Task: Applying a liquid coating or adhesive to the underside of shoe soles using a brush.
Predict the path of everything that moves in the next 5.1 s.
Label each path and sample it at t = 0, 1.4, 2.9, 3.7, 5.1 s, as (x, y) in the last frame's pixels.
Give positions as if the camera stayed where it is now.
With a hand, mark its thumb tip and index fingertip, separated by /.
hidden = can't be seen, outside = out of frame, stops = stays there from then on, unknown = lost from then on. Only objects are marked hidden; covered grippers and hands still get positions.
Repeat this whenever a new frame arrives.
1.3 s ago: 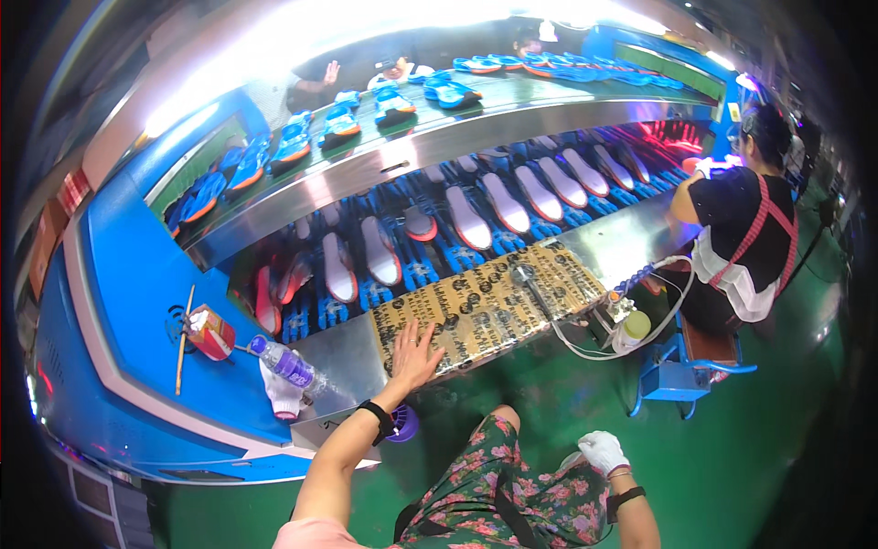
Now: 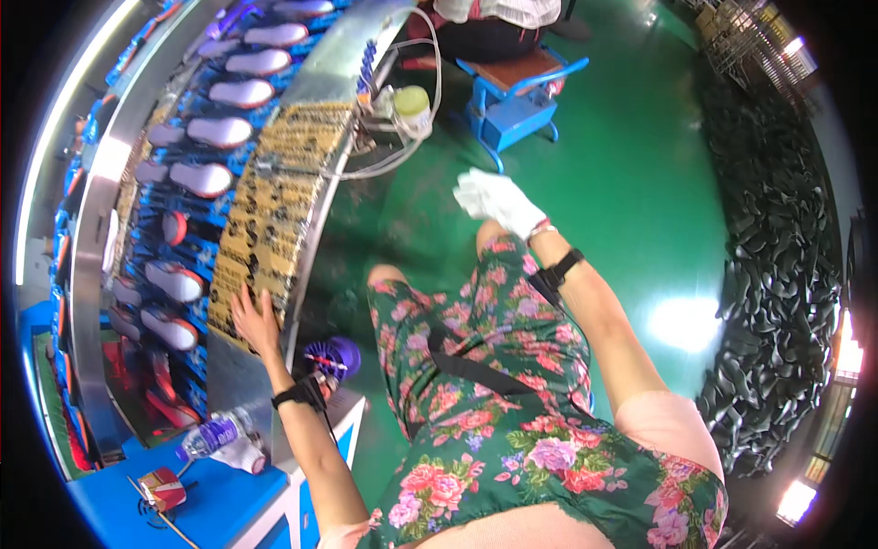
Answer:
left hand: (265, 292)/(242, 283) (497, 305)/(470, 265) (490, 318)/(470, 295) (486, 323)/(507, 287) (487, 315)/(467, 264)
right hand: (479, 173)/(465, 185) (428, 125)/(405, 129) (341, 254)/(342, 251) (391, 293)/(387, 289) (372, 177)/(352, 181)

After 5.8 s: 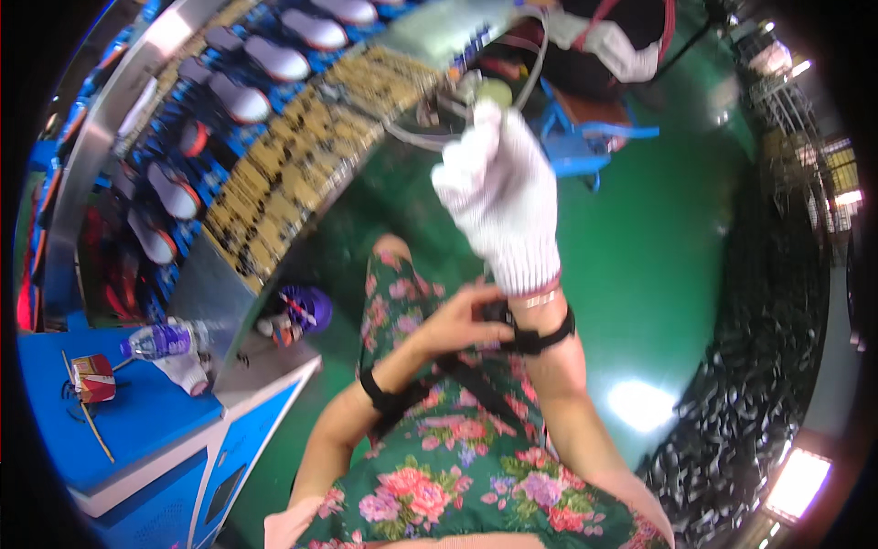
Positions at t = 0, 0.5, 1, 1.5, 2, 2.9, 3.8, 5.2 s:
glue brush with black handle and feed tube: (357, 104) (357, 104) (357, 104) (362, 113) (358, 91) (390, 13) (408, 14) outside
left hand: (509, 337)/(523, 298) (479, 292)/(485, 266) (320, 222)/(322, 210) (293, 189)/(297, 183) (182, 61)/(182, 56) outside outside (143, 28)/outside
right hand: (510, 116)/(487, 115) (448, 202)/(436, 196) (427, 195)/(412, 197) (399, 127)/(368, 136) (399, 97)/(383, 103) (380, 53)/(371, 48) (400, 51)/(393, 51) (375, 16)/(369, 20)

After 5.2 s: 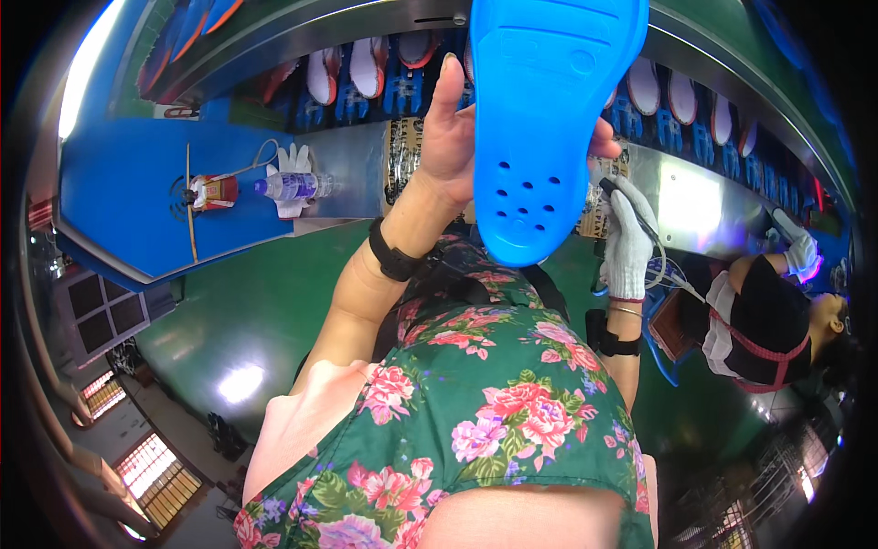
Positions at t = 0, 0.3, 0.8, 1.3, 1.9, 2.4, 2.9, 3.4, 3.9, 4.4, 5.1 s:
glue brush with black handle and feed tube: (617, 196) (620, 195) (622, 179) (677, 170) (685, 192) (645, 200) (639, 233) (624, 227) (633, 235) (605, 251) (591, 249)
blue shoe sole with orange rim: (545, 117) (530, 128) (564, 185) (609, 193) (610, 207) (591, 191) (585, 179) (583, 154) (584, 128) (599, 114) (603, 128)
left hand: (426, 53)/(587, 76) (463, 92)/(538, 109) (528, 131)/(579, 161) (565, 139)/(626, 170) (572, 160)/(617, 179) (553, 150)/(604, 166) (541, 139)/(593, 151) (520, 112)/(605, 157) (513, 87)/(616, 132) (532, 73)/(622, 123) (556, 58)/(632, 125)
right hand: (620, 195)/(620, 181) (627, 199)/(629, 182) (623, 198)/(634, 172) (671, 195)/(690, 176) (672, 216)/(690, 204) (630, 241)/(642, 214) (635, 257)/(646, 242) (614, 265)/(623, 247) (627, 264)/(639, 245) (605, 275)/(610, 264) (588, 290)/(594, 276)

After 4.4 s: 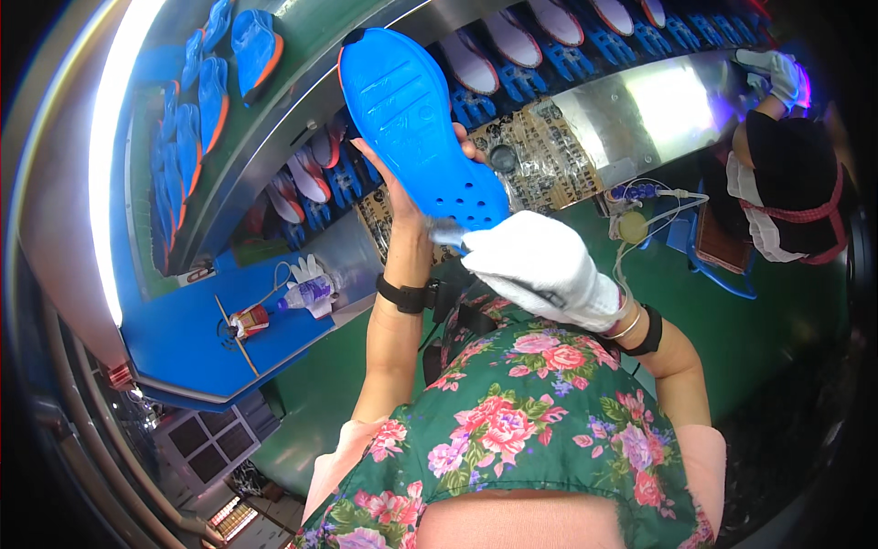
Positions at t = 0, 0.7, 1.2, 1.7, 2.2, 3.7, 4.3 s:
glue brush with black handle and feed tube: (473, 244) (469, 248) (462, 271) (472, 253) (514, 175) (483, 151) (483, 187)
blue shoe sole with orange rim: (418, 130) (442, 132) (481, 161) (479, 169) (474, 175) (485, 178) (445, 141)
left hand: (345, 149)/(446, 117) (363, 116)/(467, 106) (433, 106)/(483, 120) (444, 107)/(486, 132) (445, 164)/(482, 148) (440, 202)/(497, 177) (402, 167)/(486, 124)
right hand: (496, 263)/(478, 255) (497, 282)/(476, 271) (500, 298)/(475, 290) (499, 278)/(483, 267) (529, 193)/(518, 172) (513, 203)/(494, 173) (508, 215)/(498, 195)

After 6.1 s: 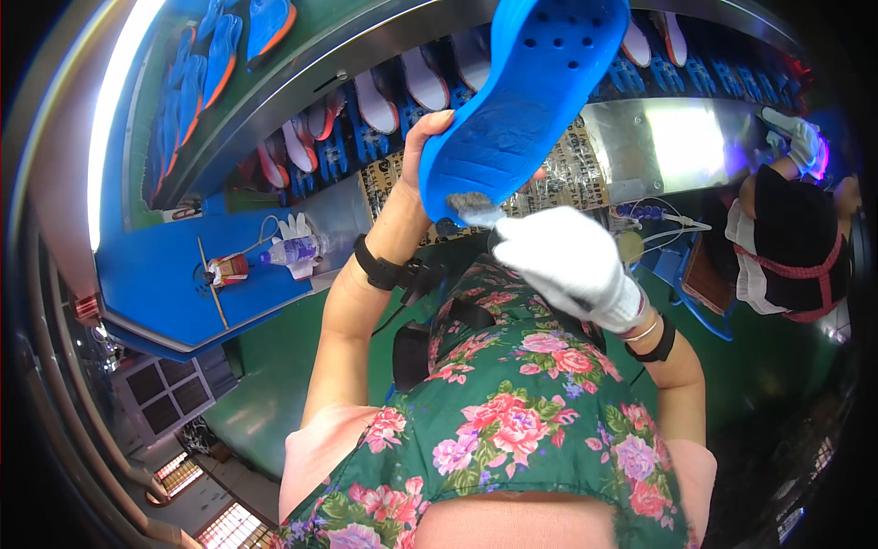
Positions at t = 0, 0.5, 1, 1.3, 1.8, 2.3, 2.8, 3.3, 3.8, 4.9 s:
glue brush with black handle and feed tube: (495, 222) (483, 257) (469, 230) (469, 251) (545, 103) (591, 194) (545, 214) (540, 218) (582, 206) (600, 172)
blue shoe sole with orange rim: (521, 106) (525, 120) (497, 94) (483, 95) (498, 142) (330, 61) (313, 13) (305, 14) outside outside
left hand: (433, 106)/(527, 110) (452, 106)/(530, 126) (412, 94)/(512, 99) (408, 96)/(504, 96) (449, 135)/(521, 139) (244, 123)/(372, 34) (304, 34)/(298, 34) outside outside (472, 152)/(485, 125)
right hand: (516, 264)/(500, 246) (517, 280)/(502, 269) (499, 258)/(489, 238) (499, 257)/(489, 234) (561, 151)/(545, 130) (599, 208)/(597, 186) (548, 219)/(547, 203) (542, 225)/(540, 210) (586, 213)/(585, 202) (609, 189)/(607, 160)

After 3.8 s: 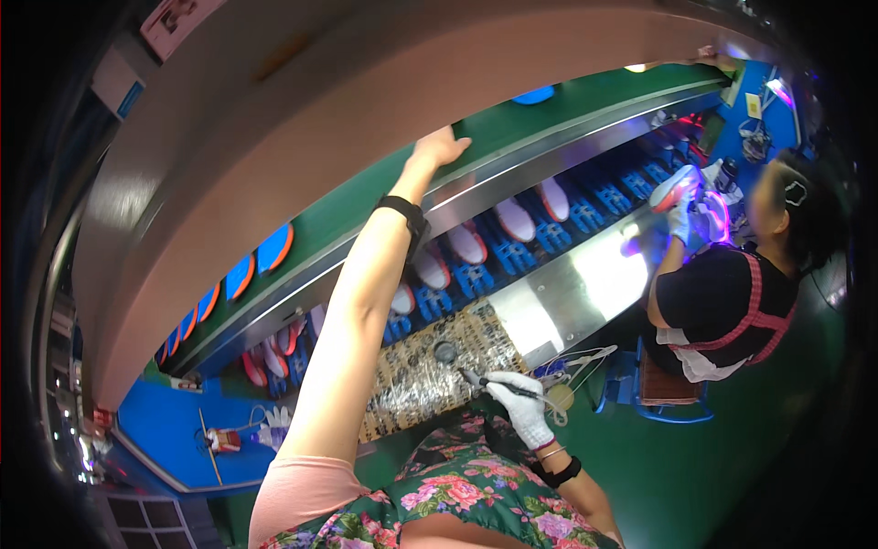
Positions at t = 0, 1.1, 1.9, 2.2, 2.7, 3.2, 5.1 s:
glue brush with black handle and feed tube: (488, 383) (465, 366) (383, 337) (381, 360) (382, 365) (386, 404) (405, 420)
blue shoe sole with orange rim: hidden (367, 350) (383, 385) (376, 382) (377, 369) (366, 361) (391, 362)
left hand: (474, 144)/(445, 107) (389, 366)/(400, 342) (356, 374)/(416, 353) (352, 371)/(410, 344) (347, 365)/(403, 339) (333, 356)/(402, 334) (352, 318)/(428, 330)
right hand: (492, 388)/(491, 379) (474, 375)/(467, 357) (399, 369)/(382, 347) (397, 384)/(383, 365) (402, 394)/(388, 382) (408, 413)/(396, 402) (426, 439)/(412, 428)

